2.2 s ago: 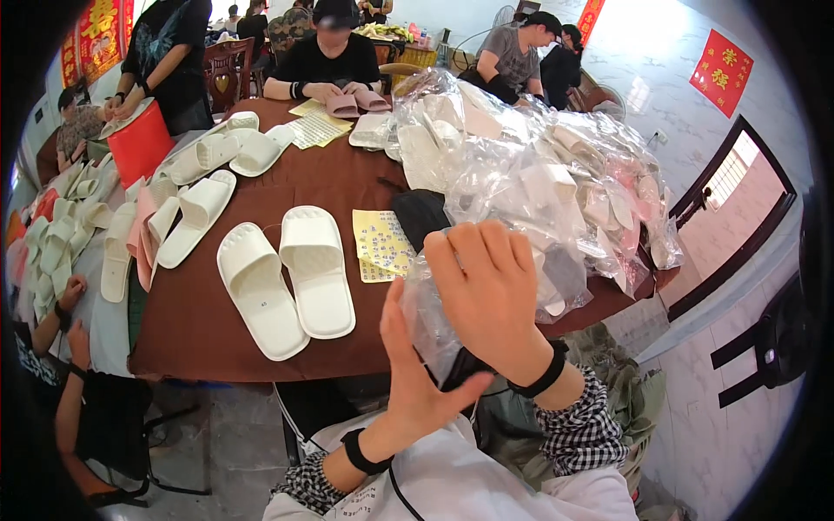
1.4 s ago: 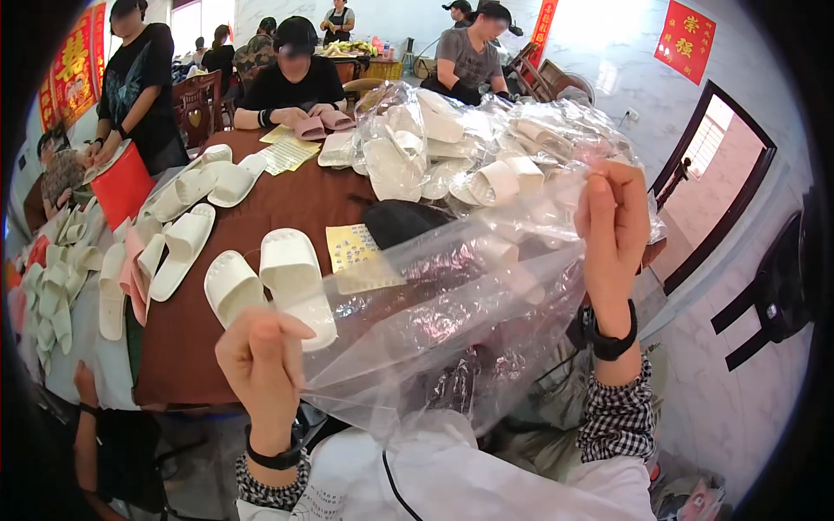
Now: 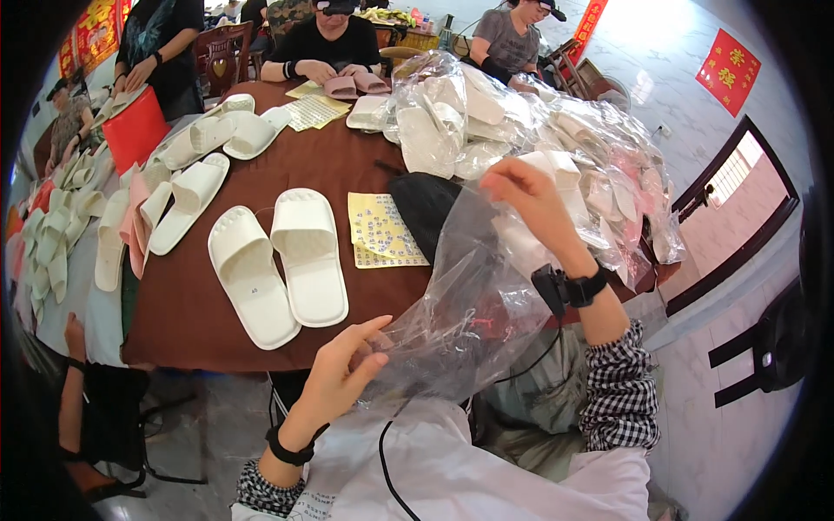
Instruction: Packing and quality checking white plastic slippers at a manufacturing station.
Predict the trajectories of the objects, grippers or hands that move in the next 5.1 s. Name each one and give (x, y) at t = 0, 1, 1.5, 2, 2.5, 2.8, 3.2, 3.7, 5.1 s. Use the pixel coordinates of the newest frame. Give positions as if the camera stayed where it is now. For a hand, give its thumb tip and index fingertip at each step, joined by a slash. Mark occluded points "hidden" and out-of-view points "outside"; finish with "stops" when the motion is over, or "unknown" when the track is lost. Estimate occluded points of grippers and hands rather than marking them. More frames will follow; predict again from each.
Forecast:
clear plastic bag: (463, 302) (529, 240) (556, 221) (544, 224) (538, 219) (538, 208) (530, 214) (516, 210) (537, 243)
single off-white slipper: (524, 245) (524, 245) (524, 245) (524, 245) (524, 245) (524, 245) (524, 245) (524, 245) (586, 270)
bagged pair of white slippers: hidden (583, 238) (583, 238) (593, 244) (592, 184) (595, 78) (568, 86) (568, 86) hidden
left hand: (381, 360)/(388, 323) (436, 347)/(449, 312) (515, 284)/(544, 246) (512, 304)/(531, 265) (509, 313)/(532, 273) (510, 315)/(533, 276) (513, 321)/(532, 277) (516, 321)/(531, 279) (505, 324)/(527, 293)
right hand: (488, 185)/(480, 188) (614, 263)/(609, 255) (620, 262)/(615, 257) (576, 237)/(578, 221) (627, 142)/(634, 139) (642, 91)/(647, 86) (577, 179)/(576, 162) (519, 193)/(510, 166) (600, 266)/(596, 254)

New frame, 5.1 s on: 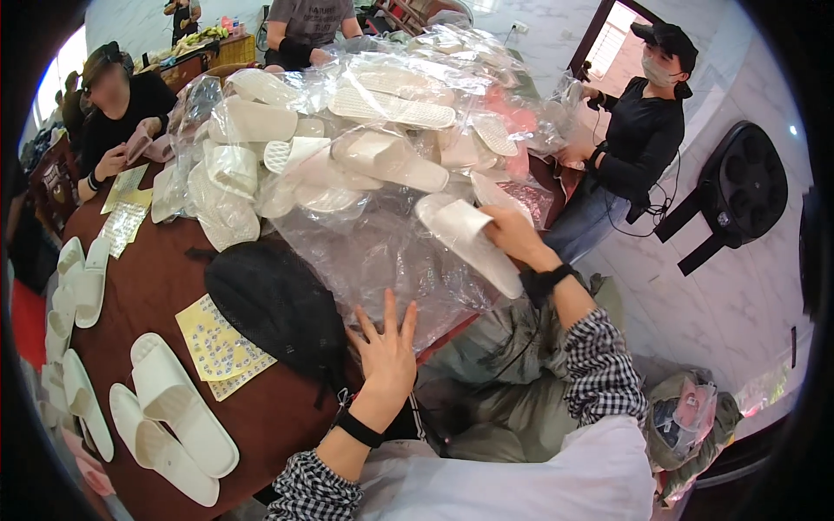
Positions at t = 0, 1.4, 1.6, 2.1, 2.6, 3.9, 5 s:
clear plastic bag: (384, 260) (382, 289) stops
single off-white slipper: (469, 244) (393, 266) (394, 279) stops
left hand: (403, 347)/(410, 304) (385, 435)/(385, 394) (343, 472)/(340, 439) (215, 501)/(197, 487) (204, 469)/(175, 455) (184, 467)/(174, 456) unknown
right hand: (488, 226)/(477, 213) (412, 258)/(410, 236) (425, 283)/(427, 251) (284, 459)/(264, 447) (236, 469)/(203, 441) (218, 311)/(219, 310) (222, 333)/(217, 331)

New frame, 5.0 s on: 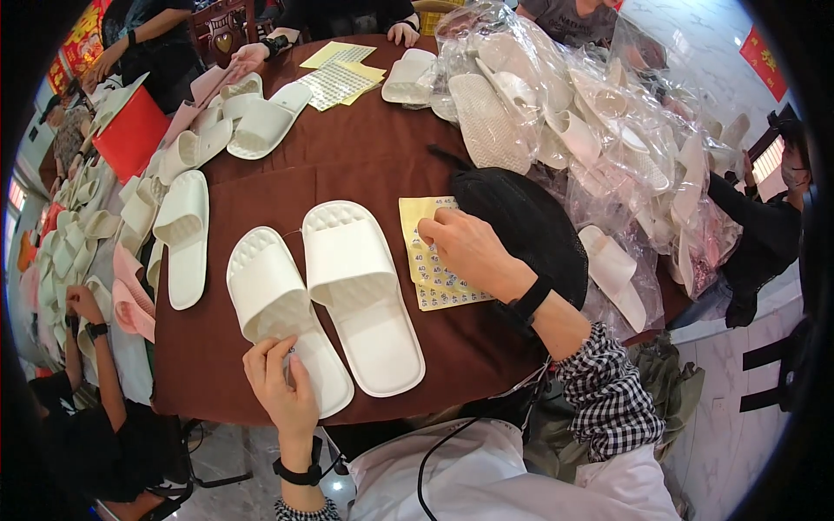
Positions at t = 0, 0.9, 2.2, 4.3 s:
small round size sticker: hidden (435, 242) hidden (380, 332)
right hand: (438, 241)/(434, 236) (447, 241)/(442, 237) (359, 324)/(359, 324) (385, 327)/(385, 318)

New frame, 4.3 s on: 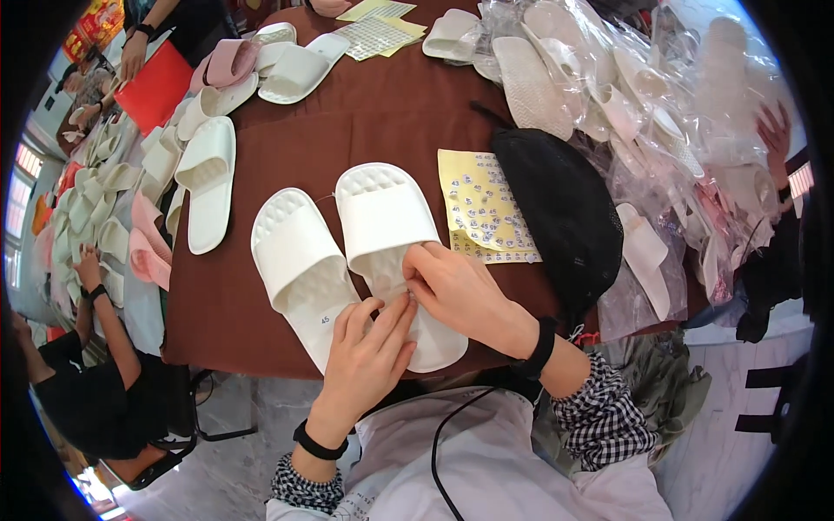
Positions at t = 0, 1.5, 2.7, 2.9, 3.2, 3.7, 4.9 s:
small round size sticker: (408, 285) (500, 292) (500, 292) (498, 293) hidden hidden hidden
right hand: (414, 280)/(415, 271) (519, 259)/(527, 252) (508, 280)/(509, 275) (500, 289)/(504, 283) (510, 234)/(511, 229) (492, 188)/(489, 182) (452, 304)/(426, 286)

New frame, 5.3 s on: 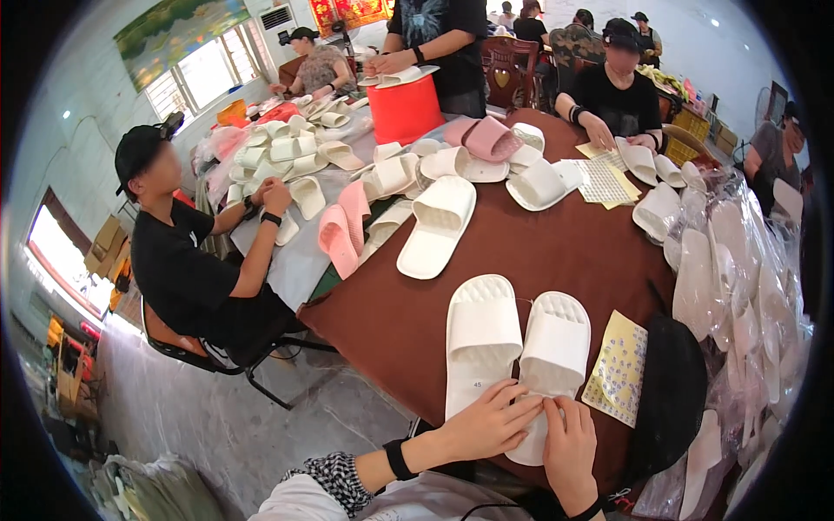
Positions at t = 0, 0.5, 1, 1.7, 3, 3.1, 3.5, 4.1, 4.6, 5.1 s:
left hand: (522, 433)/(540, 404) (496, 427)/(495, 388) (490, 427)/(494, 384) (480, 423)/(484, 384) (472, 421)/(479, 385) (466, 422)/(474, 386) (470, 427)/(474, 387) (462, 428)/(455, 390) (460, 430)/(457, 391) (470, 419)/(476, 377)
right hand: (553, 429)/(551, 402) (545, 426)/(548, 404) (526, 438)/(550, 405) (500, 446)/(548, 401) (546, 399)/(554, 397) (546, 399)/(554, 398) (542, 401)/(547, 396) (532, 412)/(539, 402) (534, 412)/(545, 402) (542, 405)/(545, 397)

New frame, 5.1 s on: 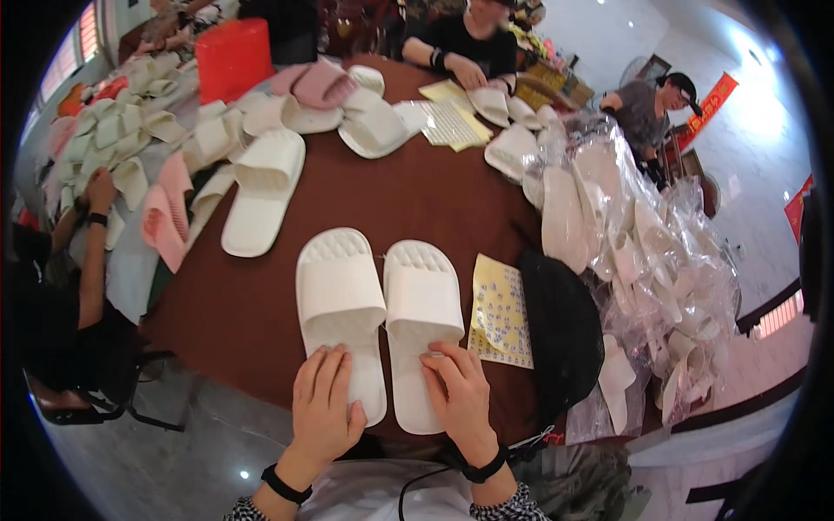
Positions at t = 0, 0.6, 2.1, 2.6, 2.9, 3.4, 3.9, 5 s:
white slipper, left foot: (340, 319) (341, 326) (336, 322) (335, 327) (334, 320) (335, 321) (337, 315) (326, 291)
white slipper, right foot: (422, 328) (422, 328) (418, 325) (418, 328) (418, 325) (416, 324) (412, 324) (406, 322)
left hand: (355, 404)/(344, 358) (352, 400)/(343, 358) (342, 398)/(333, 356) (330, 404)/(326, 371) (331, 406)/(334, 366) (336, 394)/(338, 356) (318, 378)/(334, 341) (327, 369)/(312, 328)
right hand: (427, 370)/(428, 362) (399, 400)/(427, 355) (397, 409)/(425, 358) (386, 415)/(424, 358) (387, 415)/(423, 360) (391, 404)/(421, 355) (380, 396)/(413, 352) (372, 412)/(409, 355)

